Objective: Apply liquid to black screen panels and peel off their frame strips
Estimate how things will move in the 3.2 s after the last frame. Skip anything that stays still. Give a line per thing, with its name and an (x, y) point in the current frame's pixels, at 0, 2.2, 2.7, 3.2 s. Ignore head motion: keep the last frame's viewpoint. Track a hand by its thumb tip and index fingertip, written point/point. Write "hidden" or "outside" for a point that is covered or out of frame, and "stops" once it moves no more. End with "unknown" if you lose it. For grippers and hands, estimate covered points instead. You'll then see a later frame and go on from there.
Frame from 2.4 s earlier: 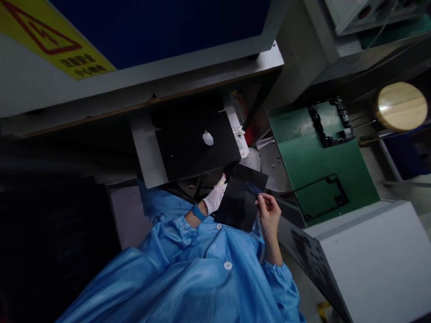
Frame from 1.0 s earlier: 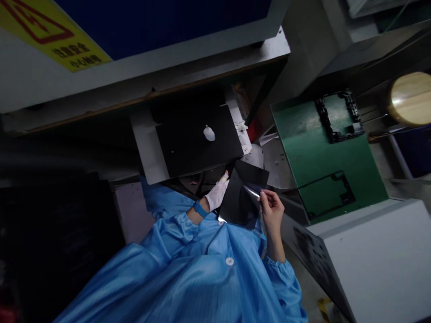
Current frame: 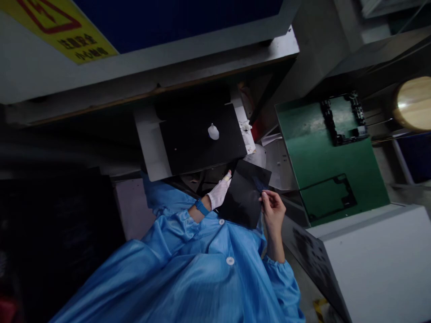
black screen panel: (244, 194) (242, 194) (250, 197) (288, 192)
left hand: (229, 171)/(238, 171) (236, 171)/(239, 175) (249, 180)/(246, 183) (267, 196)/(262, 191)
right hand: (262, 191)/(261, 193) (262, 190)/(261, 192) (263, 198)/(259, 197) (305, 195)/(293, 191)

